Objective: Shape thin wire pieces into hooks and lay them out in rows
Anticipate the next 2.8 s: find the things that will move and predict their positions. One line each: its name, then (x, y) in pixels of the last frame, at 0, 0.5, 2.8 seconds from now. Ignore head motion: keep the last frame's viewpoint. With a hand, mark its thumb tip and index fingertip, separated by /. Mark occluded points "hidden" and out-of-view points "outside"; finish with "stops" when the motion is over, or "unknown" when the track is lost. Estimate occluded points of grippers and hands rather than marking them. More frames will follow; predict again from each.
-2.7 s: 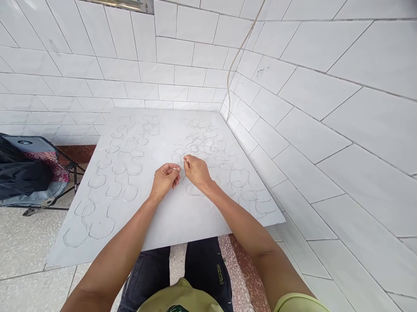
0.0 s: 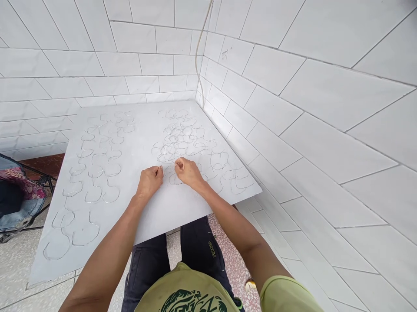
thin wire piece: (169, 166) (168, 162) (133, 138)
left hand: (163, 168)/(161, 180) (156, 160)/(160, 174) (157, 170)/(158, 175)
right hand: (176, 166)/(174, 166) (178, 161)/(176, 165) (137, 135)/(139, 137)

